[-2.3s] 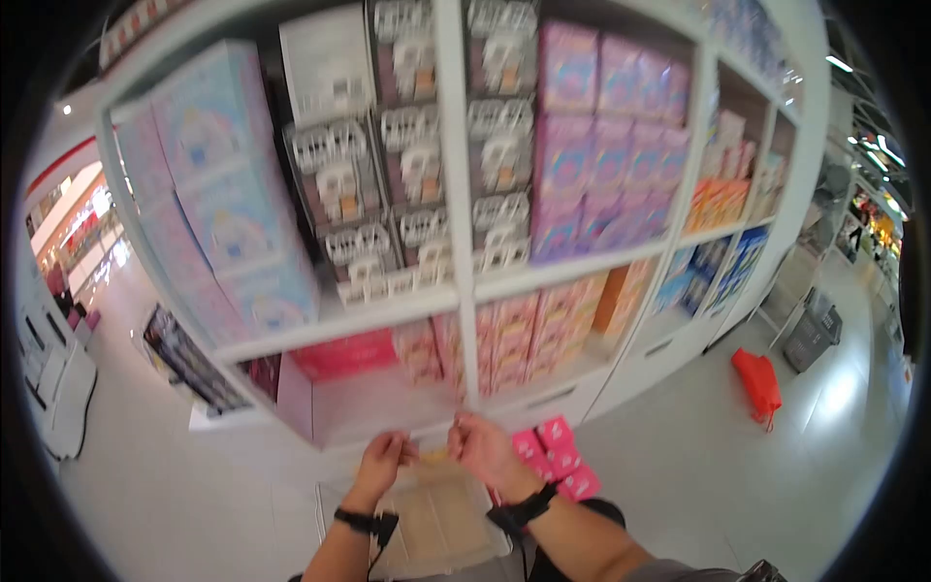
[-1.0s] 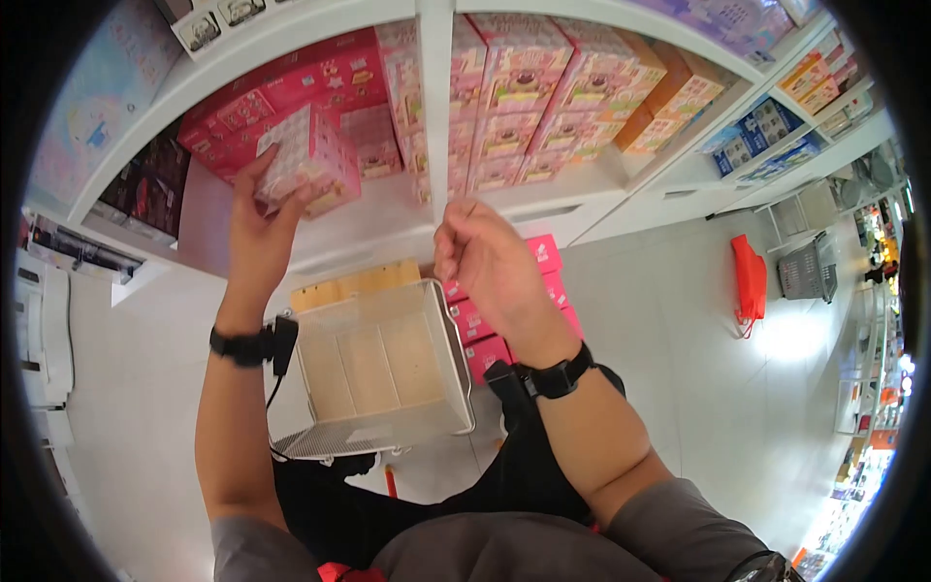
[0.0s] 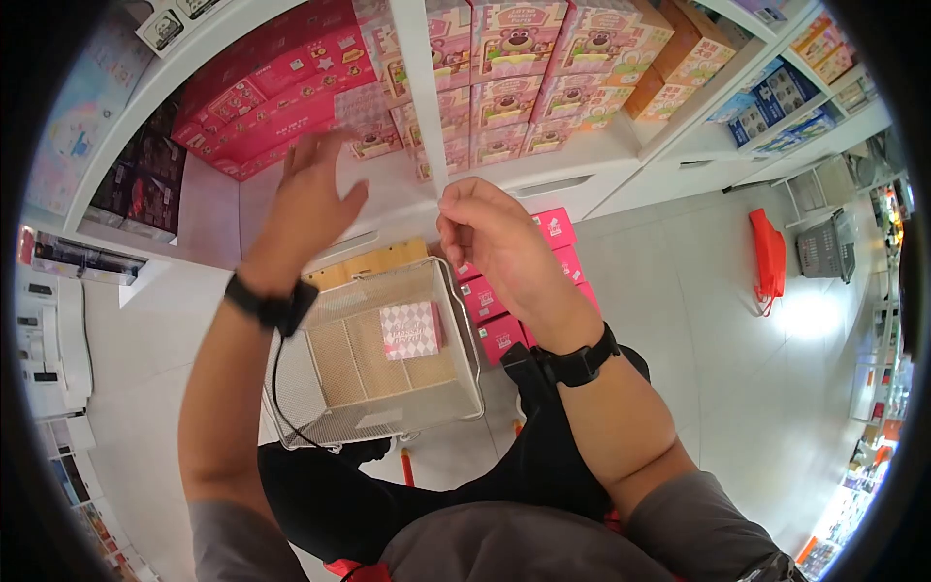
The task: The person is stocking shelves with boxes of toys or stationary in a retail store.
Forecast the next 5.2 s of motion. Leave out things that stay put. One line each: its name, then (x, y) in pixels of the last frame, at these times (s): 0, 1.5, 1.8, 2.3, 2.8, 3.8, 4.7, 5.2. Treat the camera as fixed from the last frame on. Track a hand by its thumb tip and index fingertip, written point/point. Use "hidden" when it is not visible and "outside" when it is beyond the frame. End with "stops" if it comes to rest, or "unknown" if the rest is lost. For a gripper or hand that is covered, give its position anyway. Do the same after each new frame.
pale pink diamond-pattern box: (367, 121) (353, 342) (368, 342) hidden hidden (358, 340) stops
left hand: (354, 182)/(347, 133) (343, 374)/(340, 311) (363, 370)/(365, 308) (397, 364)/(392, 307) (396, 336)/(396, 295) (319, 52)/(330, 9) (311, 49)/(328, 1) (299, 59)/(330, 3)
right hand: (448, 200)/(442, 210) (432, 234)/(432, 247) (436, 241)/(439, 253) (468, 224)/(465, 236) (453, 243)/(454, 255) (411, 222)/(414, 228) stops

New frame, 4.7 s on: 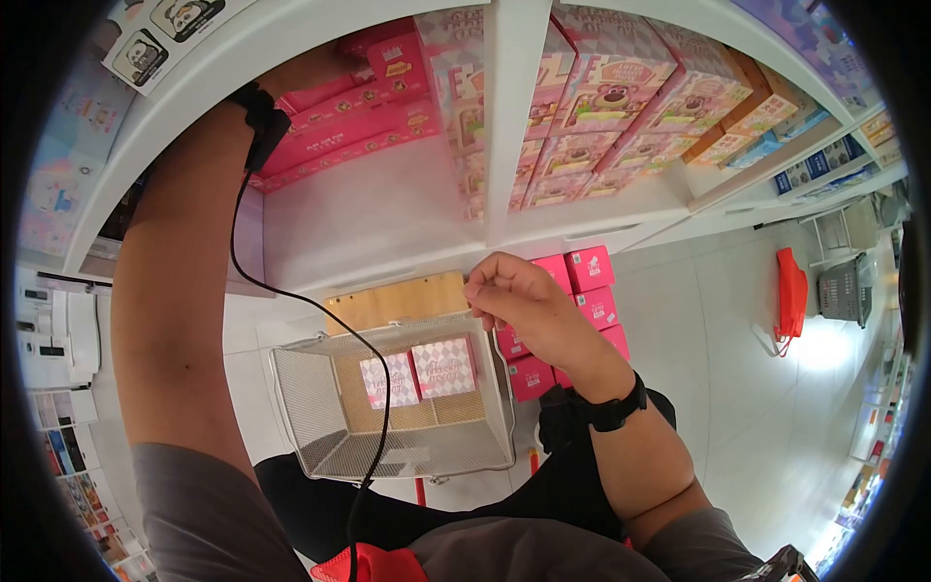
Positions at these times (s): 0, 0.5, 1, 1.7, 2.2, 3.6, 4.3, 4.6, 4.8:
left hand: (355, 65)/(377, 8) (340, 76)/(381, 11) (319, 64)/(335, 2) (334, 81)/(342, 17) (279, 103)/(258, 50) (290, 184)/(284, 150) (340, 442)/(358, 439) (462, 445)/(476, 418) (458, 460)/(469, 431)
right hand: (467, 292)/(467, 295) (466, 293)/(467, 298) (468, 294)/(469, 299) (459, 297)/(461, 302) (459, 310)/(460, 312) (526, 282)/(520, 288) (693, 309)/(682, 303) (616, 338)/(620, 312) (599, 365)/(604, 323)

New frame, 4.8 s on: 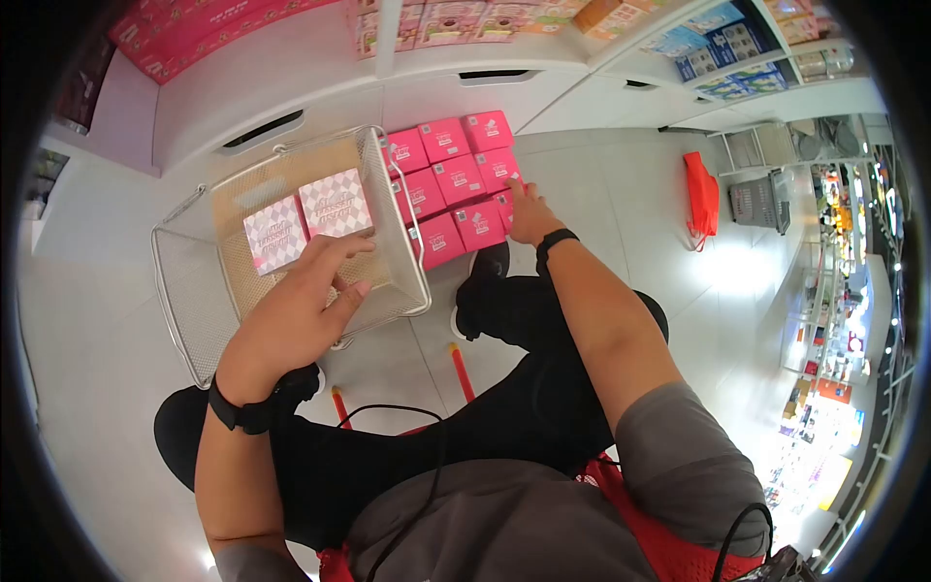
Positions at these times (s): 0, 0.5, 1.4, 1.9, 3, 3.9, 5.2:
hot pink Lotso box: (506, 208) (515, 209) (158, 110) (148, 97) (152, 89) stops
hot pink Lotso box: (479, 224) (479, 224) hidden hidden (474, 224) (274, 131) (195, 58)
left hand: (358, 290)/(367, 248) (334, 303)/(331, 262) (140, 264)/(136, 238) (146, 249)/(143, 227) (252, 238)/(250, 207) (234, 255)/(231, 223) (229, 245)/(221, 221)
right hand: (509, 225)/(509, 182) (519, 236)/(513, 188) (148, 149)/(144, 71) (143, 111)/(139, 70) (487, 244)/(476, 198) (316, 186)/(236, 30) (197, 68)/(209, 48)

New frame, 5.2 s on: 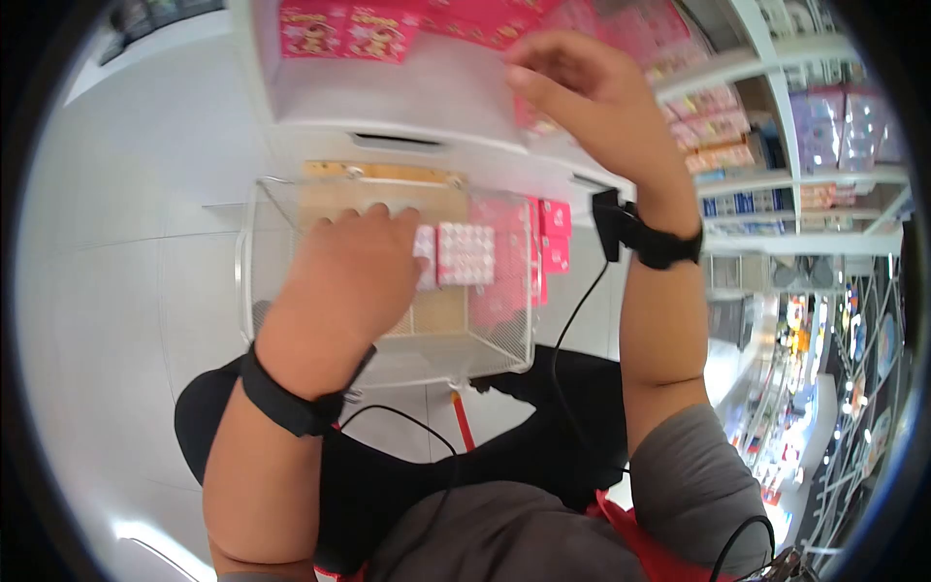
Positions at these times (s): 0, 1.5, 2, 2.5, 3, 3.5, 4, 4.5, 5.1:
pale pink diamond-pattern box: (425, 256) (425, 256) (425, 256) (425, 256) (425, 256) (428, 264) (575, 123) (533, 80) (562, 71)
hot pink Lotso box: hidden (656, 309) (469, 43) (446, 28) (453, 29) stops
left hand: (411, 264)/(401, 233) (442, 284)/(439, 250) (436, 288)/(428, 256) (420, 280)/(412, 246) (404, 287)/(423, 220) (418, 282)/(403, 215) (544, 142)/(576, 72) (499, 83)/(532, 50) (529, 88)/(541, 41)
right hand: (515, 87)/(513, 68) (654, 347)/(692, 278) (465, 64)/(503, 17) (459, 37)/outside (615, 233)/(613, 223) (665, 272)/(653, 258) (614, 254)/(618, 244) (630, 275)/(632, 263) (613, 273)/(611, 260)

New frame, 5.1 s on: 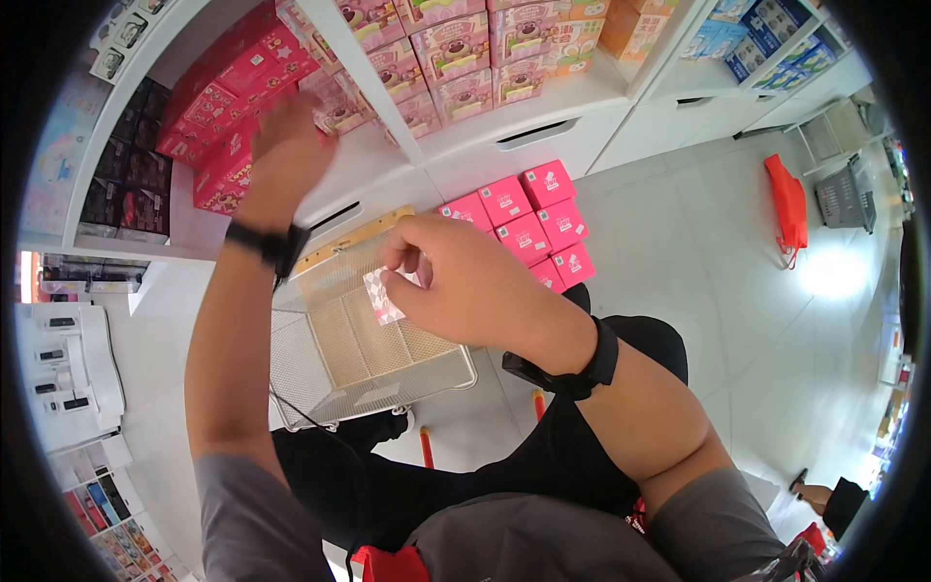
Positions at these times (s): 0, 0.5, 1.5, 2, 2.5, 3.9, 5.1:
pale pink diamond-pattern box: (381, 295) (408, 300) (332, 112) hidden hidden (323, 156) (323, 156)
hot pink Lotso box: (563, 223) (563, 223) (563, 223) (563, 223) (563, 223) (440, 322) (295, 168)
left hand: (333, 136)/(312, 94) (396, 330)/(402, 264) (341, 146)/(342, 110) (259, 149)/(270, 125) (316, 301)/(316, 304) (341, 369)/(340, 362) (337, 379)/(332, 367)
right hand: (397, 290)/(403, 272) (400, 265)/(414, 254) (426, 253)/(438, 244) (414, 249)/(424, 241) (486, 264)/(496, 261) (432, 383)/(415, 261) (286, 186)/(250, 155)

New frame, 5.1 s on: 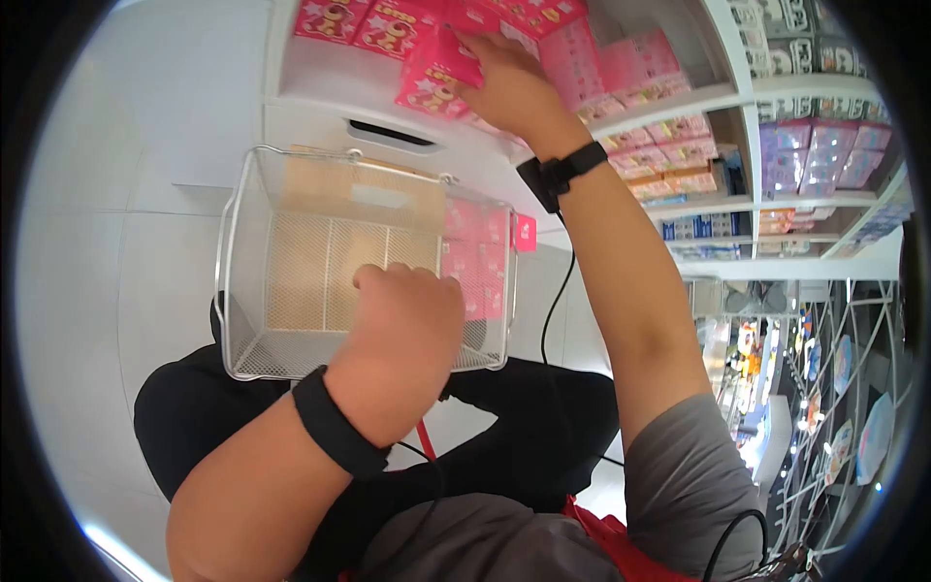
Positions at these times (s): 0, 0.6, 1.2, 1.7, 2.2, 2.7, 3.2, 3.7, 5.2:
hot pink Lotso box: (441, 73) (429, 90) stops
hot pink Lotso box: (492, 264) (492, 264) (537, 280) (462, 114) (323, 43) stops
hot pink Lotso box: (461, 262) (461, 262) (461, 262) (461, 262) (461, 262) (461, 262) (461, 262) (461, 275) (401, 51)
left hand: (427, 325)/(428, 308) (426, 323)/(423, 297) (428, 296)/(418, 278) (389, 296)/(378, 274) (340, 288)/(339, 260) (338, 290)/(339, 272) (420, 301)/(414, 279) (432, 305)/(426, 279) (369, 290)/(364, 275)
right hand: (451, 85)/(458, 26) (505, 284)/(504, 249) (541, 303)/(557, 262) (476, 173)/(514, 36) (313, 53)/outside (318, 52)/outside (565, 159)/(595, 180) (464, 280)/(464, 251) (407, 74)/outside

